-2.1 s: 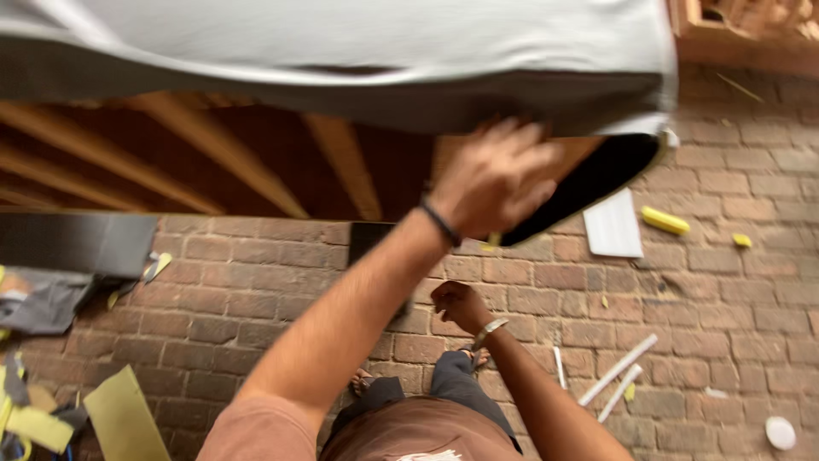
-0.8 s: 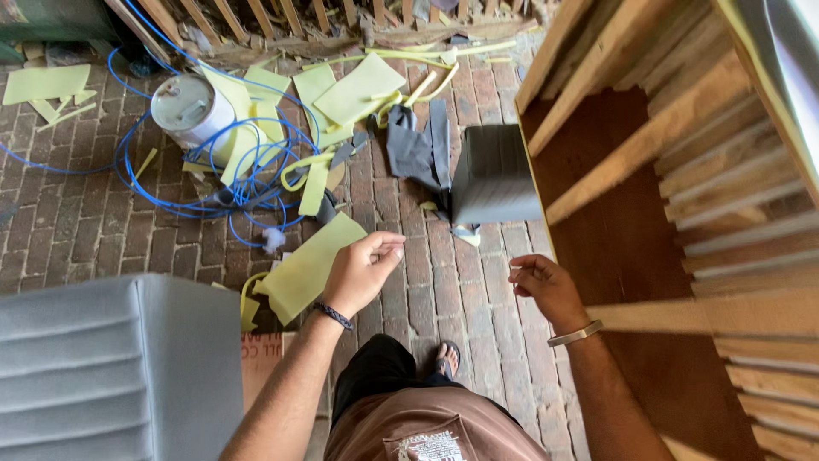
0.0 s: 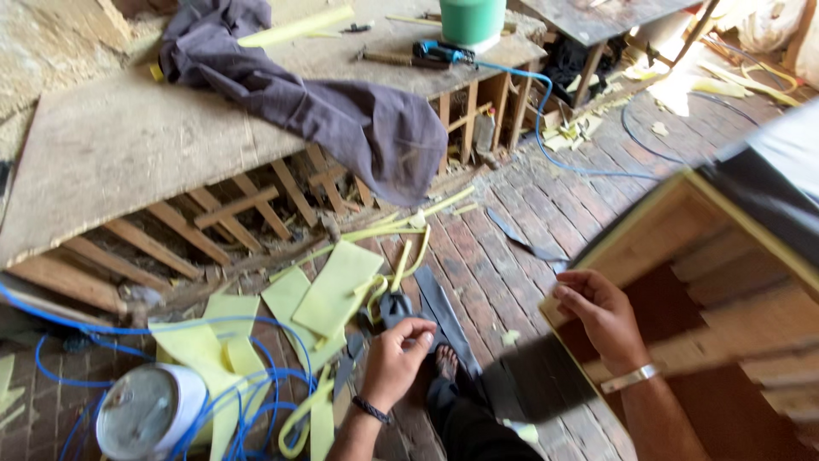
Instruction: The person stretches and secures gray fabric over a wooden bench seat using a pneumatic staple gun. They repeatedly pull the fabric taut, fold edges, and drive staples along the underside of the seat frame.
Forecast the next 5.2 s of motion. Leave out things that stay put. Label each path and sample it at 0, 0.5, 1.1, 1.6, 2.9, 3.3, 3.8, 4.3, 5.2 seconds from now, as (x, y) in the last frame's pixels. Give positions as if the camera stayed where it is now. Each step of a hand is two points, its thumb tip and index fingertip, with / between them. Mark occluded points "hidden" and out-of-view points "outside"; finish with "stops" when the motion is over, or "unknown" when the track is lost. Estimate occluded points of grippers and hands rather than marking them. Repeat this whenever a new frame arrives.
blue pneumatic staple gun: (443, 54) (443, 54) (443, 54) (418, 49) (489, 140) outside outside stops
gray fabric seat cover: (774, 179) (774, 179) (774, 179) (774, 179) (774, 179) (742, 113) (800, 156) (761, 148) (742, 117)
blue air hose: (544, 87) (544, 87) (544, 87) (517, 51) (515, 58) (763, 92) (746, 54) stops
left hand: (430, 335)/(433, 328) (400, 132)/(405, 132) (426, 81)/(427, 97) (424, 49)/(424, 58) (501, 55)/(513, 41) (544, 122)/(561, 120) (595, 128)/(596, 132) (587, 163)/(585, 140) (564, 143)/(572, 126)
right hand: (564, 290)/(561, 279) (462, 126)/(462, 124) (464, 103)/(470, 107) (449, 119)/(456, 125) (491, 134)/(498, 154) outside (584, 150)/(629, 133) (595, 150)/(609, 147) (569, 146)/(566, 137)

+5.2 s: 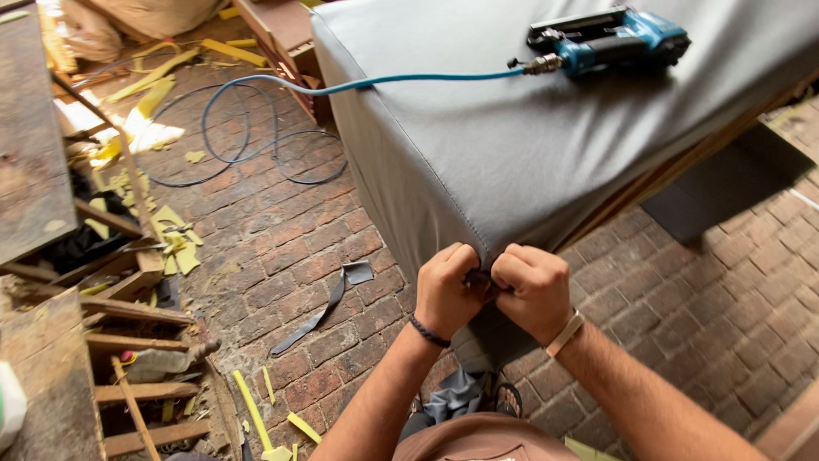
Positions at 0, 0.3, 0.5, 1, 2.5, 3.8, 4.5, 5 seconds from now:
blue pneumatic staple gun: (612, 45) (612, 45) (612, 45) (612, 45) (571, 362) (772, 95) (688, 21) (669, 1)
gray fabric seat cover: (550, 122) (585, 111) (610, 102) (631, 112) (508, 135) (738, 70) (738, 70) outside
blue air hose: (384, 79) (384, 79) (384, 79) (384, 79) (388, 247) (575, 178) (651, 115) (634, 52)
left hand: (484, 280)/(468, 270) (526, 243)/(510, 201) (536, 253)/(530, 208) (508, 289)/(519, 220) (488, 292)/(507, 245) (708, 228)/(639, 177) (612, 143)/(584, 84) (793, 92)/(799, 33)
right hand: (505, 277)/(508, 281) (500, 290)/(505, 292) (499, 293)/(508, 294) (626, 127)/(623, 120) (539, 370)/(529, 351) (797, 70)/(784, 79) outside/(692, 22) outside

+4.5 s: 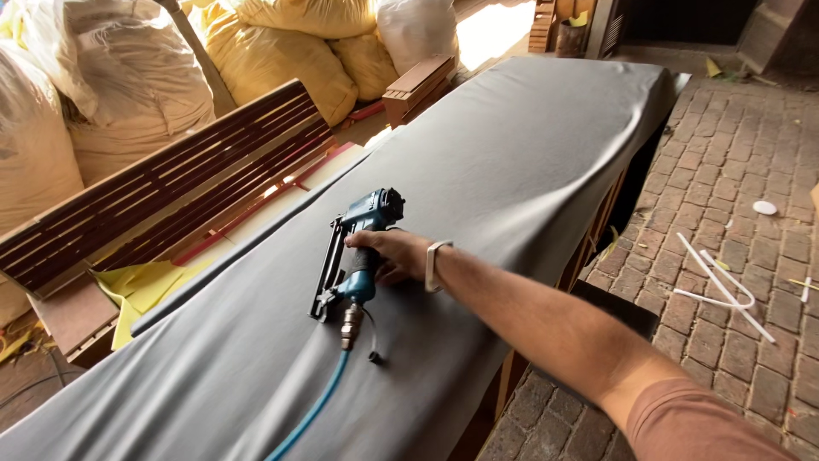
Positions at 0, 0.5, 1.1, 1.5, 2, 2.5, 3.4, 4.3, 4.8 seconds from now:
blue pneumatic staple gun: (362, 250) (336, 235) stops
gray fabric seat cover: (409, 243) (451, 175) (462, 169) (465, 140) (470, 131) (463, 131) (474, 120) (470, 137) (453, 156)
blue air hose: (314, 410) (278, 339) stops
left hand: (300, 437)/(239, 376) (493, 300)/(463, 248) (506, 203)/(501, 200) (499, 177)/(484, 180) (467, 189)/(469, 194) (502, 196)/(510, 207) (523, 200)/(508, 211) (548, 182)/(556, 162) (549, 176)/(559, 174)
right hand: (348, 242)/(359, 257) (574, 184)/(535, 151) (535, 167)/(535, 175) (533, 163)/(519, 156) (513, 172)/(493, 145) (533, 173)/(535, 173) (537, 196)/(543, 188) (540, 188)/(547, 185) (567, 190)/(560, 183)

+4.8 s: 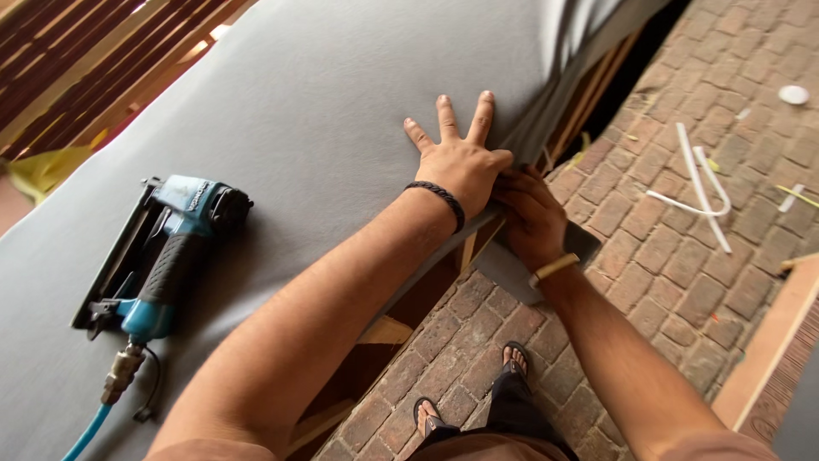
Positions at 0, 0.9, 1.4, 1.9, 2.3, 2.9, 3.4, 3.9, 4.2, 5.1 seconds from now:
blue pneumatic staple gun: (166, 256) (193, 250) (404, 384) (533, 251) (525, 240) (537, 249) (507, 148) (374, 8) (335, 110) (335, 110)
gray fabric seat cover: (333, 147) (327, 155) (338, 147) (327, 145) (337, 146) (335, 148) (342, 190) (342, 190) (118, 322) (78, 331)
blue air hose: (87, 433) (102, 442) (276, 433) (419, 425) (420, 422) (422, 433) (296, 425) (53, 221) (1, 232) (1, 232)
left hand: (475, 177)/(496, 169) (488, 189)/(515, 163) (464, 199)/(491, 181) (474, 186)/(487, 165) (466, 181)/(491, 167) (468, 177)/(502, 155) (378, 387)/(387, 325) outside outside outside
right hand: (502, 195)/(492, 187) (144, 286)/(162, 265) (410, 440)/(430, 376) (517, 264)/(520, 253) (504, 252)/(505, 254) (516, 257)/(516, 257) (510, 130)/(506, 138) outside (334, 218)/(322, 185) outside

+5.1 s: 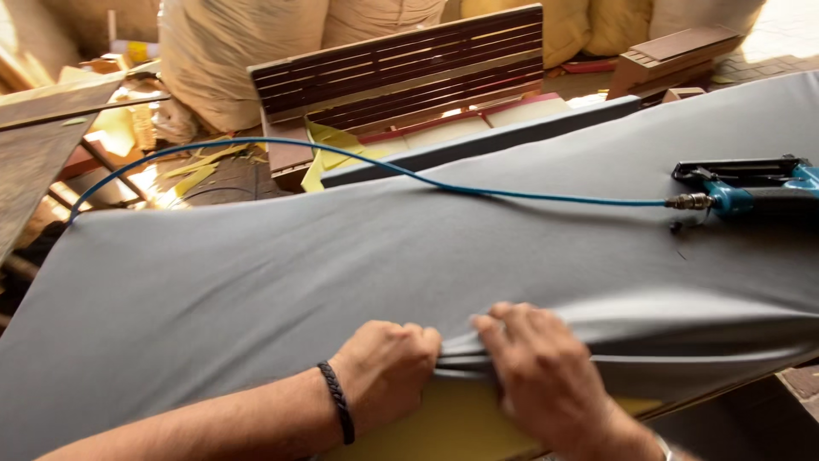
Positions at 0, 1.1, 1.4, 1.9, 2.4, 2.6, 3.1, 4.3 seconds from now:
blue pneumatic staple gun: (755, 190) (755, 190) (755, 190) (755, 190) (755, 190) (755, 190) (710, 167) outside
gray fabric seat cover: (448, 262) (429, 304) (463, 287) (468, 288) (567, 260) (576, 266) (531, 271) (443, 296)
blue air hose: (409, 173) (409, 173) (409, 173) (409, 173) (409, 173) (409, 173) (409, 173) (441, 349)
left hand: (417, 372)/(414, 365) outside outside/(435, 458) (553, 426)/(586, 362) (536, 392)/(574, 394) (551, 403)/(575, 391) (544, 401)/(572, 392) (551, 385)/(570, 377)
right hand: (507, 351)/(486, 319) (586, 433)/(564, 415) (597, 440)/(583, 437) (559, 445)/outside (678, 341)/(673, 329) (684, 216)/(696, 235) (703, 161)/(703, 170) outside

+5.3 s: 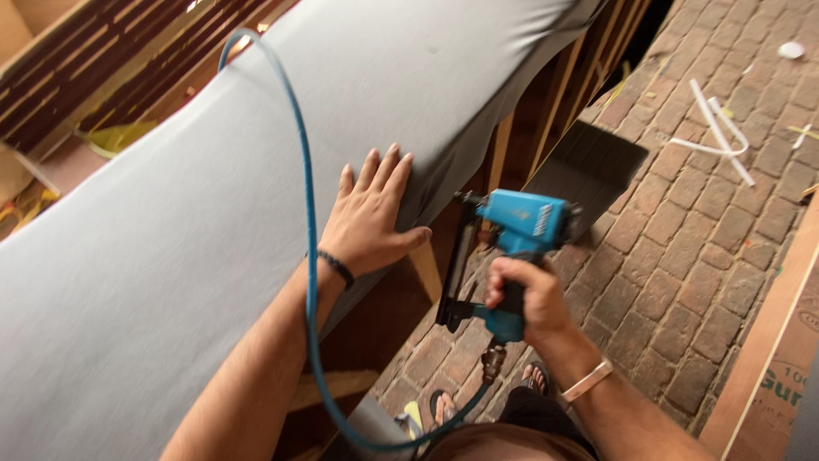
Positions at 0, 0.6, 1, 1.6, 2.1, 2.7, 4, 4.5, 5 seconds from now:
blue pneumatic staple gun: (505, 256) outside outside outside outside (475, 21) (538, 202) (551, 161) (419, 3)
gray fabric seat cover: (282, 179) (282, 179) (388, 107) (397, 103) (369, 118) (366, 148) (330, 135) (306, 141) (306, 141)
blue air hose: (311, 243) (300, 56) (302, 66) (302, 66) (302, 66) (302, 66) (361, 206) (239, 276) (268, 87)
left hand: (424, 235)/(406, 150) (455, 147)/(420, 111) (463, 107)/(441, 75) (486, 108)/(469, 71) (485, 135)/(509, 115) (487, 155)/(497, 145) (478, 146)/(499, 131) (416, 166)/(390, 128) (310, 305)/(277, 258)
right hand: (498, 261)/(497, 260) outside (522, 99)/(512, 113) (524, 127)/(525, 107) (491, 136)/(479, 138) (461, 5)/outside (532, 193)/(519, 195) (553, 145)/(552, 157) outside

